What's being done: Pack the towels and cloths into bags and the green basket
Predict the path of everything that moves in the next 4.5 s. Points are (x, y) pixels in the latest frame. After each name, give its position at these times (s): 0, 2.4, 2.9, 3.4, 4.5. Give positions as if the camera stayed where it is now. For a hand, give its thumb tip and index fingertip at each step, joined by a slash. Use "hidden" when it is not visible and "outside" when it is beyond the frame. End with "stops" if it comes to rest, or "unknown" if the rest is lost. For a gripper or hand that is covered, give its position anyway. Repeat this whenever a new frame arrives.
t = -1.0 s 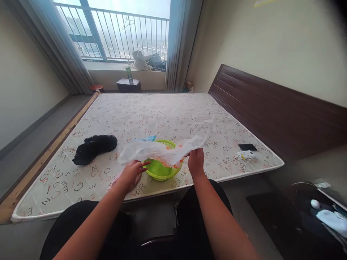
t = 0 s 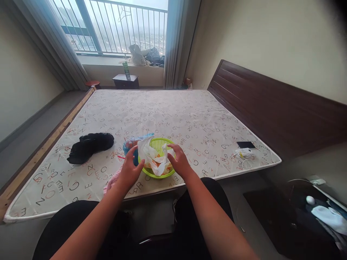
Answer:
white plastic bag with orange print: (156, 159) (160, 171) (157, 161) (155, 162) (158, 162)
left hand: (144, 160)/(138, 147) (137, 186)/(145, 164) (137, 174)/(139, 160) (136, 157)/(137, 158) (141, 158)/(143, 157)
right hand: (168, 152)/(167, 146) (185, 172)/(184, 167) (182, 161)/(183, 156) (180, 155)/(177, 149) (177, 153)/(176, 153)

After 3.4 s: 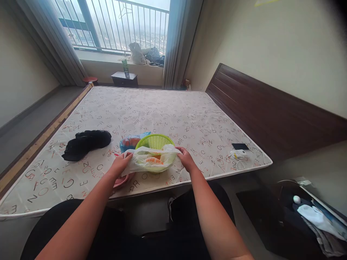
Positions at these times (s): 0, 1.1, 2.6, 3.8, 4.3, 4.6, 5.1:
green plastic basket: (156, 152) (156, 152) (155, 172) (159, 177) (157, 174) (156, 170) (151, 159)
white plastic bag with orange print: (153, 160) (156, 160) (156, 169) (158, 173) (157, 170) (156, 166) (150, 156)
left hand: (134, 155)/(134, 157) (139, 156)/(141, 156) (140, 154)/(141, 155) (146, 162)/(143, 161) (143, 162)/(141, 160) (142, 160)/(141, 160) (130, 151)/(127, 148)
right hand: (177, 154)/(175, 148) (175, 152)/(173, 153) (176, 152)/(175, 157) (177, 152)/(177, 157) (177, 153)/(176, 156) (177, 150)/(175, 150) (172, 153)/(172, 148)

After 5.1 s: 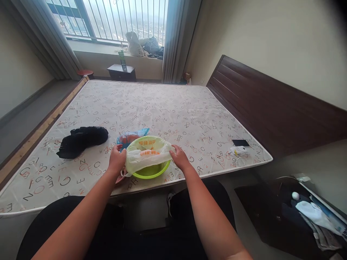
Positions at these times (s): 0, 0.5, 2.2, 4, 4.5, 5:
left hand: (126, 149)/(123, 146) (145, 173)/(139, 166) (133, 162)/(131, 171) (145, 175)/(142, 183) unknown
right hand: (170, 151)/(170, 146) (171, 163)/(165, 158) (165, 161)/(165, 177) unknown

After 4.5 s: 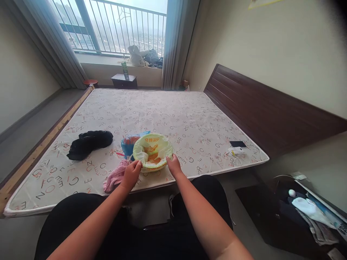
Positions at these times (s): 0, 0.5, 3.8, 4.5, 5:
green plastic basket: (153, 153) (151, 157) (162, 164) (144, 155) (147, 154)
white plastic bag with orange print: (153, 152) (151, 156) (164, 163) (144, 154) (147, 154)
right hand: (168, 156)/(169, 154) (166, 163)/(168, 161) (153, 171)/(156, 172) (164, 151)/(167, 143) (165, 152)/(167, 147)

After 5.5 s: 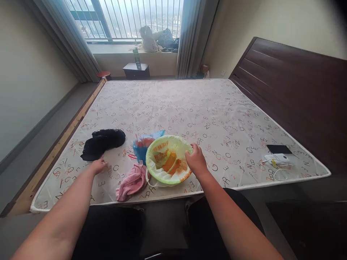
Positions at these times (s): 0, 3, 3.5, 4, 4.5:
black plastic bag: (103, 143) (160, 165) (144, 157) (145, 165) (155, 157)
left hand: (108, 163)/(106, 163) (160, 165)/(157, 159) (140, 155)/(148, 154) unknown
right hand: (188, 151)/(190, 144) (156, 163)/(153, 158) (142, 185)/(143, 164) (144, 184)/(145, 175) (161, 159)/(158, 158)

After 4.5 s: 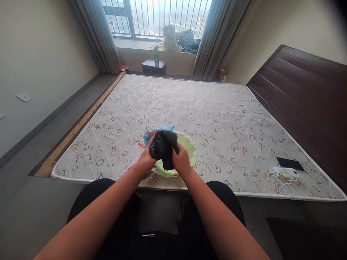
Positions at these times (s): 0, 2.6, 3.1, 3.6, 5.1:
black plastic bag: (164, 147) (175, 161) (160, 153) (150, 146) (175, 147)
right hand: (170, 148)/(168, 147) (176, 149)/(176, 148) (159, 155)/(157, 141) (148, 165)/(147, 149) (181, 139)/(177, 139)

